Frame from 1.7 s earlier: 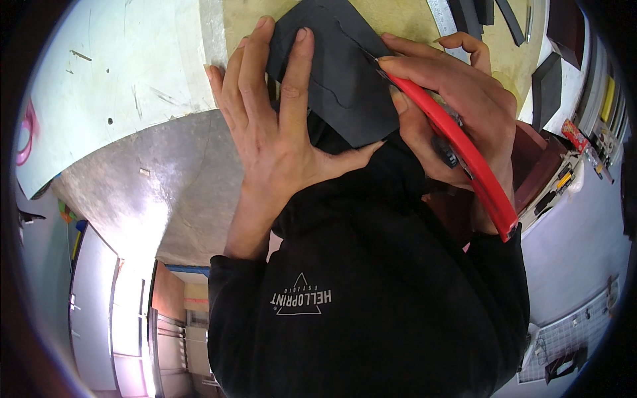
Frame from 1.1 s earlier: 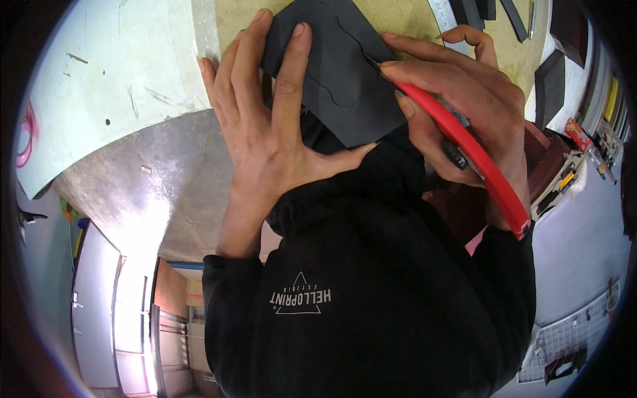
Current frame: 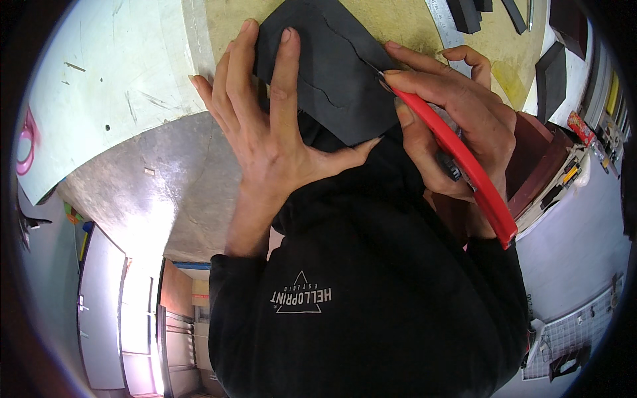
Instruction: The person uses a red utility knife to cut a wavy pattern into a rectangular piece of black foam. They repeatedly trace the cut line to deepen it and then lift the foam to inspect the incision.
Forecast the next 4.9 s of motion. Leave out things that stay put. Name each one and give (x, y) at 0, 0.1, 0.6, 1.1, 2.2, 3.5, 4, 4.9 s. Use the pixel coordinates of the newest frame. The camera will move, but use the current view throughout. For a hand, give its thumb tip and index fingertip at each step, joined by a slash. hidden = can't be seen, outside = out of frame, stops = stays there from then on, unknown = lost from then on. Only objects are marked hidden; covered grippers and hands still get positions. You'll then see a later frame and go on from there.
black rectangular foam block: (328, 68) (329, 69) (329, 70) (328, 69) (329, 73) (333, 85) (335, 92) (248, 80)
red utility knife: (456, 149) (454, 150) (455, 151) (459, 152) (438, 166) (428, 177) (427, 186) (517, 149)
left hand: (361, 129)/(297, 32) (363, 130)/(297, 33) (370, 128)/(292, 36) (371, 128)/(291, 38) (384, 127)/(290, 50) (395, 118)/(270, 76) (381, 115)/(272, 81) (123, 172)/(247, 13)
right hand: (413, 109)/(392, 82) (412, 110)/(393, 83) (410, 111)/(396, 84) (411, 116)/(399, 83) (400, 123)/(400, 90) (396, 134)/(399, 97) (392, 138)/(394, 106) (506, 128)/(506, 79)

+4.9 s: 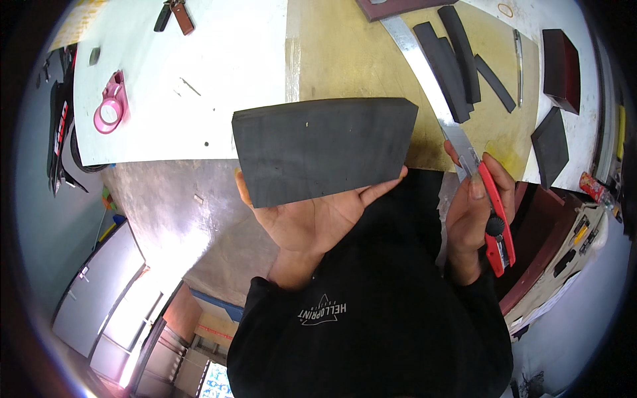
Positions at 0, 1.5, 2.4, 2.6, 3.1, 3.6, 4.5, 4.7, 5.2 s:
black rectangular foam block: (323, 147) (357, 119) (352, 104) (353, 104) (352, 104) (349, 102) (342, 103) (339, 100) (340, 108)
red utility knife: (490, 201) (482, 194) (368, 167) (368, 167) (362, 168) (357, 169) (371, 156) (377, 151) (383, 152)
left hand: (238, 171)/(327, 109) (371, 173)/(322, 86) (316, 107)/(317, 93) (316, 108)/(317, 93) (317, 108)/(317, 93) (317, 105)/(318, 91) (319, 98)/(318, 90) stops
right hand: (477, 185)/(483, 152) (463, 173)/(473, 148) (345, 140)/(345, 117) (343, 142)/(343, 118) (341, 141)/(342, 119) (341, 146)/(334, 118) (348, 138)/(328, 108) (354, 133)/(330, 108) (361, 132)/(330, 111)

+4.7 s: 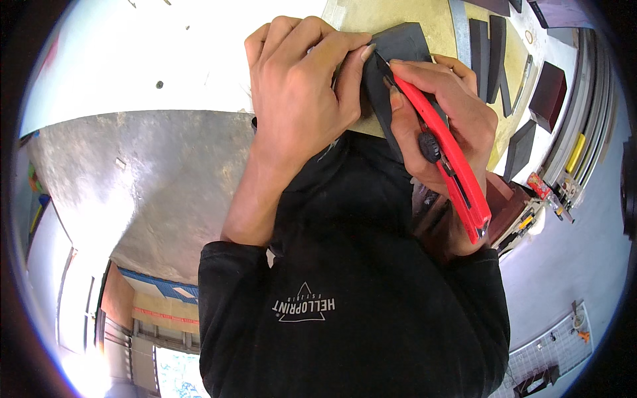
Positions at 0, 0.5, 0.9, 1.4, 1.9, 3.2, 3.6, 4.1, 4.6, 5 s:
black rectangular foam block: (396, 62) (395, 72) (394, 73) (394, 70) (398, 76) (395, 84) stops
red utility knife: (440, 137) (448, 141) (441, 141) (448, 137) (451, 137) (453, 136) (453, 142) (448, 156) (447, 160) (453, 158)
left hand: (357, 48)/(363, 39) (363, 49)/(368, 42) (364, 93)/(356, 45) (401, 155)/(365, 60) (391, 149)/(362, 57) (394, 149)/(371, 54) (395, 143)/(371, 55) (393, 128)/(371, 56) (390, 125)/(370, 56) (394, 132)/(374, 55)
right hand: (400, 105)/(398, 69) (407, 106)/(398, 73) (399, 106)/(398, 74) (401, 104)/(400, 76) (405, 96)/(402, 74) (402, 119)/(398, 73) (404, 123)/(402, 83) (410, 123)/(400, 92) (409, 128)/(402, 98) (411, 134)/(407, 100)

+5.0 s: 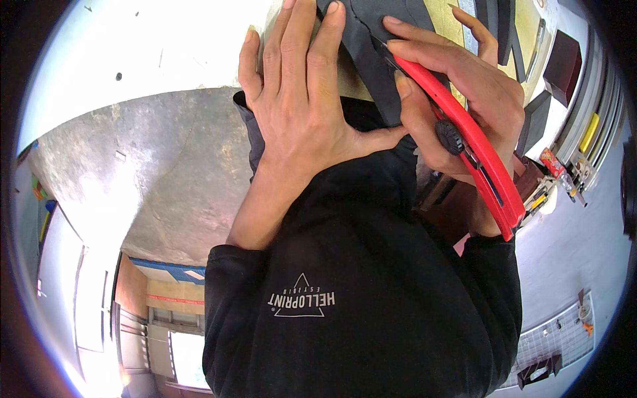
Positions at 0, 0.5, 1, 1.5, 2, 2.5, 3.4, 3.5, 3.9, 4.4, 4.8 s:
black rectangular foam block: (382, 38) (384, 42) (387, 45) (386, 48) (387, 49) (389, 48) (416, 65) (389, 21) (430, 47) (436, 67) (427, 73)
red utility knife: (462, 125) (468, 129) (467, 141) (458, 155) (461, 156) (461, 155) (539, 173) (538, 170) (530, 175) (518, 156) (519, 153)
left hand: (389, 96)/(348, 1) (392, 112)/(347, 1) (398, 106)/outside (391, 97)/(351, 1) (394, 108)/outside (397, 119)/(352, 0) (379, 112)/(404, 64) (374, 84)/(357, 35) (331, 8)/(365, 33) (412, 80)/(384, 32) (410, 107)/(385, 38)
right hand: (407, 95)/(396, 51) (415, 93)/(400, 59) (409, 112)/(405, 73) (408, 112)/(404, 80) (411, 109)/(404, 87) (417, 116)/(409, 91) (538, 161)/(537, 124) (537, 160)/(536, 121) (517, 152)/(541, 124) (492, 118)/(522, 99) (501, 115)/(511, 90)

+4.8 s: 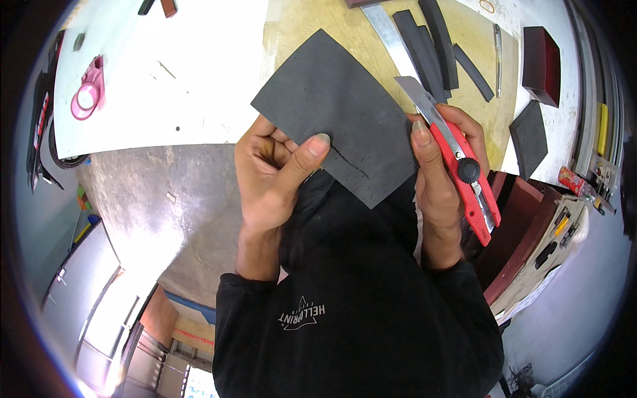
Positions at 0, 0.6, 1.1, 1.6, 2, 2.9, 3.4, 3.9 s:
black rectangular foam block: (336, 115) (344, 96) (333, 85) (348, 130) (355, 139) (355, 145) stops
red utility knife: (458, 157) (451, 160) (460, 150) (445, 152) (434, 145) (434, 149) (430, 145) (426, 147)
left hand: (322, 140)/(310, 102) (346, 146)/(321, 91) (318, 136)/(302, 101) (303, 135)/(297, 106) (320, 148)/(323, 122) (319, 146)/(322, 127) (320, 143)/(321, 126) (320, 140)/(321, 123)
right hand: (417, 128)/(436, 104) (410, 128)/(442, 105) (441, 124)/(450, 100) (386, 144)/(415, 103) (373, 141)/(397, 96) (375, 145)/(403, 100) (371, 143)/(399, 100) (367, 144)/(397, 102)

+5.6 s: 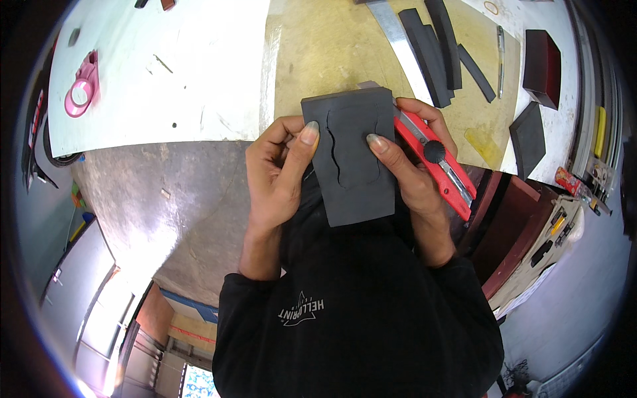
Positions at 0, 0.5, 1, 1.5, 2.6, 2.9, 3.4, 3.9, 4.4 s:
black rectangular foam block: (353, 154) (352, 154) (356, 142) (351, 137) (317, 99) (322, 94) (331, 95) stops
red utility knife: (428, 145) (430, 140) (431, 138) (424, 142) (457, 159) (462, 156) (432, 147) (417, 133) (403, 140)
left hand: (310, 128)/(317, 126) (316, 122)/(326, 120) (333, 138)/(339, 127) (347, 138)/(340, 117) (314, 92)/(315, 60) (328, 133)/(319, 52) (333, 132)/(321, 60) (336, 130)/(319, 57) (334, 127)/(316, 55)
right hand: (371, 140)/(398, 102) (378, 131)/(397, 98) (380, 124)/(401, 96) (374, 123)/(401, 95) (430, 139)/(439, 117) (430, 135)/(440, 115) (398, 127)/(408, 101) (383, 129)/(410, 91) (374, 126)/(403, 94)

